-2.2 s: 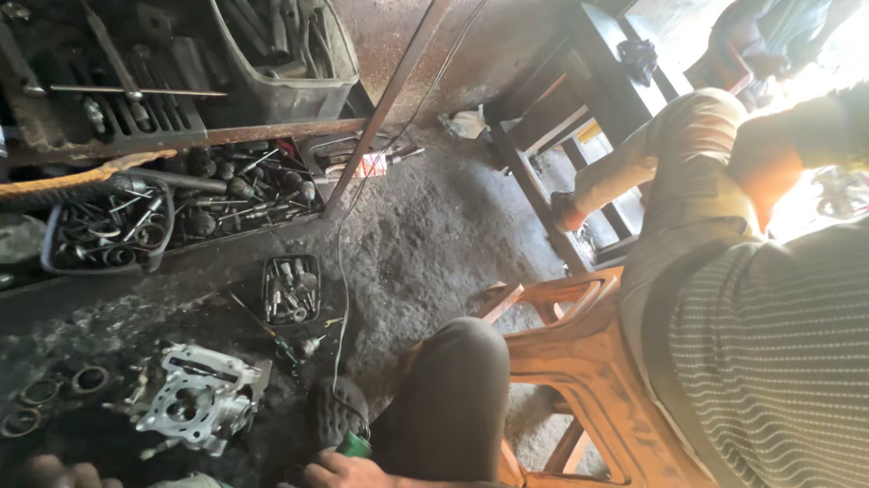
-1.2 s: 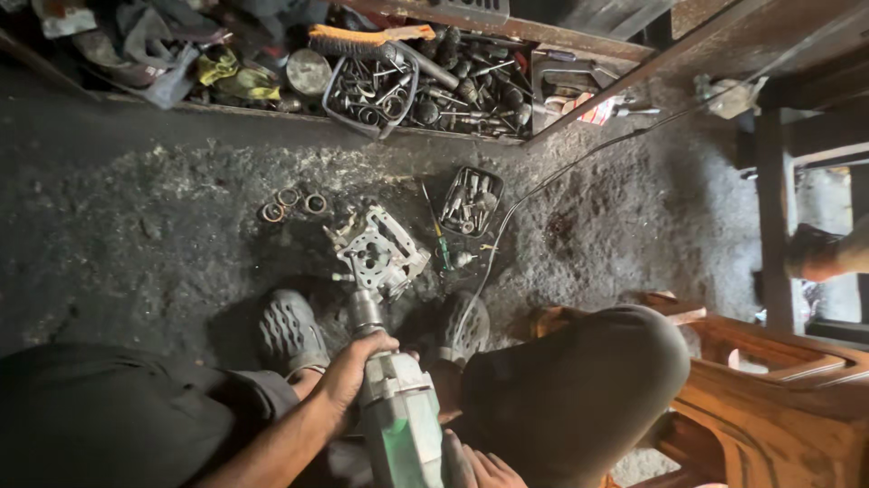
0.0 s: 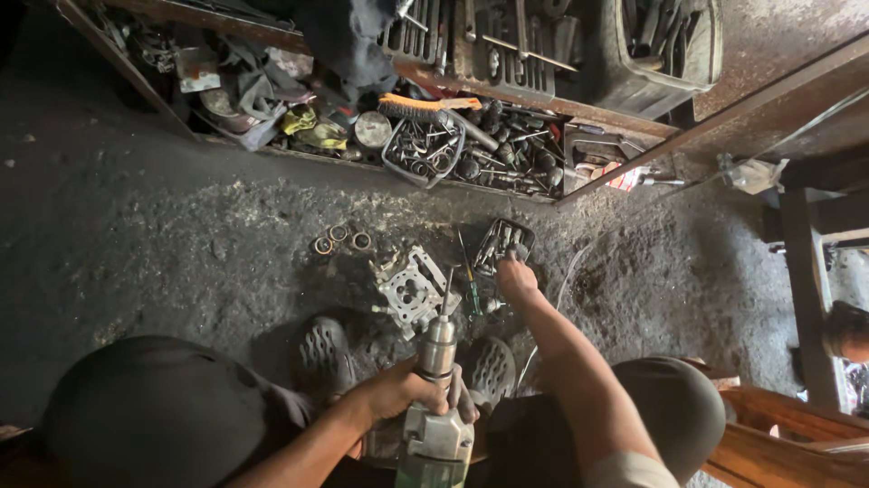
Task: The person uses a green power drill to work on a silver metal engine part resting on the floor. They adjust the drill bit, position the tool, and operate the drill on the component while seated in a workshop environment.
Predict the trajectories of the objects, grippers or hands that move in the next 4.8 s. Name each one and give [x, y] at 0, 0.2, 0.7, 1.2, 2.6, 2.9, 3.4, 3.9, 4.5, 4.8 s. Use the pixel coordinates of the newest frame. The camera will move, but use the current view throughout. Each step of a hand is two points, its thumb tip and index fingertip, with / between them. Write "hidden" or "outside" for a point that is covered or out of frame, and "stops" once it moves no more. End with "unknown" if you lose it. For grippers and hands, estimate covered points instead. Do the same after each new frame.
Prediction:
green and silver power drill: [437, 431] [437, 440] [474, 435] [500, 431] [495, 440] [498, 442] [499, 442] [497, 444] stops
small dark piece of sandpaper: [517, 252] [468, 239] [487, 277] [477, 284] [482, 296] [485, 297] [486, 296] [489, 302] stops
left hand: [471, 412]/[488, 403] [472, 420]/[487, 410] [508, 401]/[511, 383] [522, 400]/[549, 390] [509, 411]/[521, 404] [509, 413]/[521, 406] [508, 414]/[520, 405] [504, 416]/[514, 409] [499, 417]/[509, 410] [498, 417]/[506, 412]
right hand: [485, 257]/[482, 253] [448, 264]/[451, 219] [487, 288]/[477, 258] [461, 302]/[465, 294] [477, 305]/[474, 293] [477, 313]/[474, 298] [479, 309]/[476, 294] [482, 316]/[479, 299] [480, 326]/[481, 307] [480, 324]/[484, 309]

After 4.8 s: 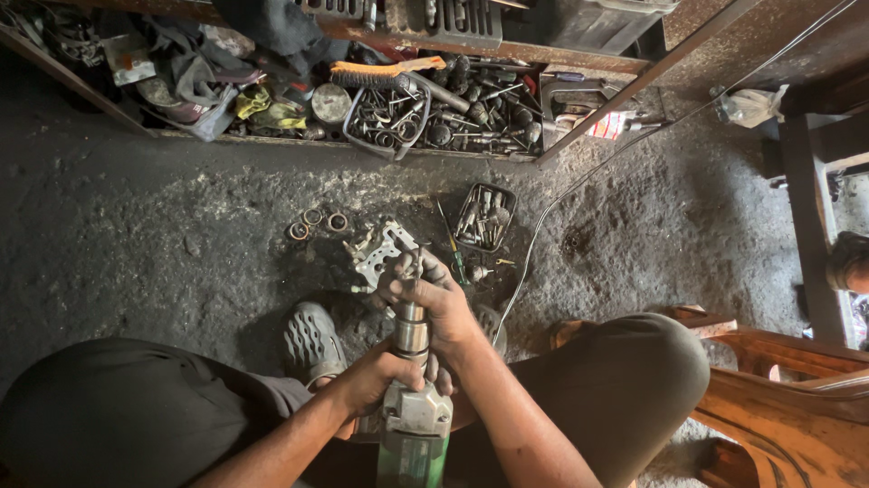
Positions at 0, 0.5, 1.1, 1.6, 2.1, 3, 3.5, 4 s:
green and silver power drill: [417, 409] [419, 413] [420, 419] [421, 420] [421, 419] [423, 425] stops
left hand: [419, 379]/[433, 374] [423, 383]/[438, 376] [428, 386]/[440, 379] [427, 388]/[441, 380] [425, 388]/[440, 380] [427, 393]/[441, 385] [435, 394]/[447, 385] [435, 393]/[447, 386]

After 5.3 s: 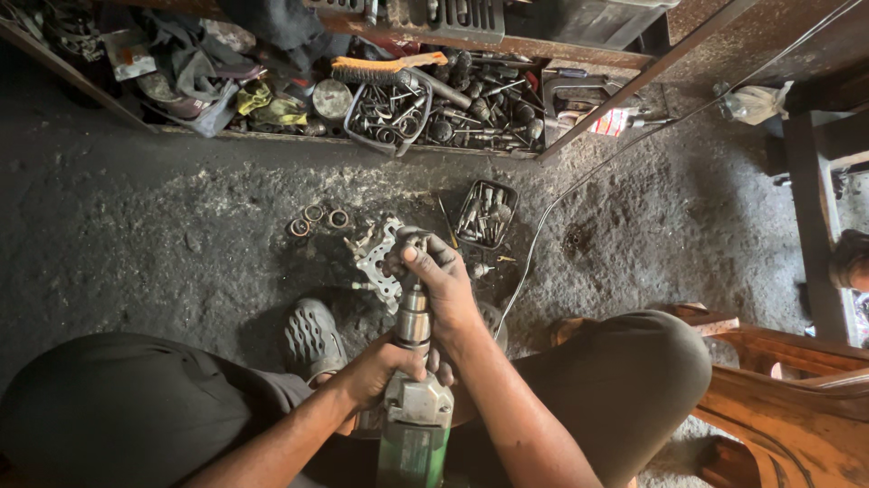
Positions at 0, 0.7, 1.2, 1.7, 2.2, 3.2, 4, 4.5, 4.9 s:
left hand: [429, 367]/[442, 361] [435, 357]/[455, 350] stops
right hand: [407, 251]/[401, 237] [404, 244]/[407, 227] [402, 234]/[400, 238] [404, 243]/[403, 228] [412, 239]/[411, 230] [409, 245]/[426, 230] [419, 240]/[434, 228] stops

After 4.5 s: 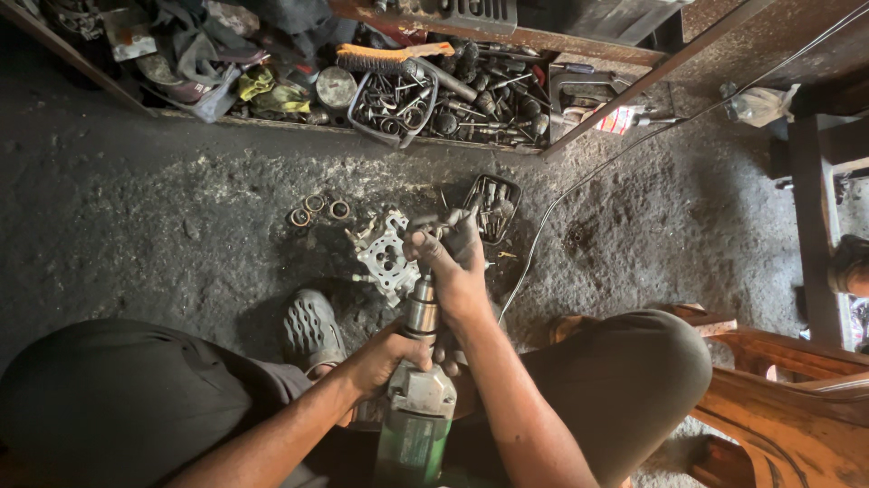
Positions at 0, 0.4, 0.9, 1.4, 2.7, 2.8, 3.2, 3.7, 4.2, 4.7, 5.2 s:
right hand: [418, 237]/[439, 221] [424, 235]/[443, 220] [422, 239]/[446, 220] [424, 236]/[436, 221] [420, 236]/[437, 218] [419, 235]/[438, 214] [428, 235]/[439, 216] [417, 234]/[426, 224] [403, 242]/[400, 240] [413, 232]/[400, 228] [422, 230]/[412, 225]

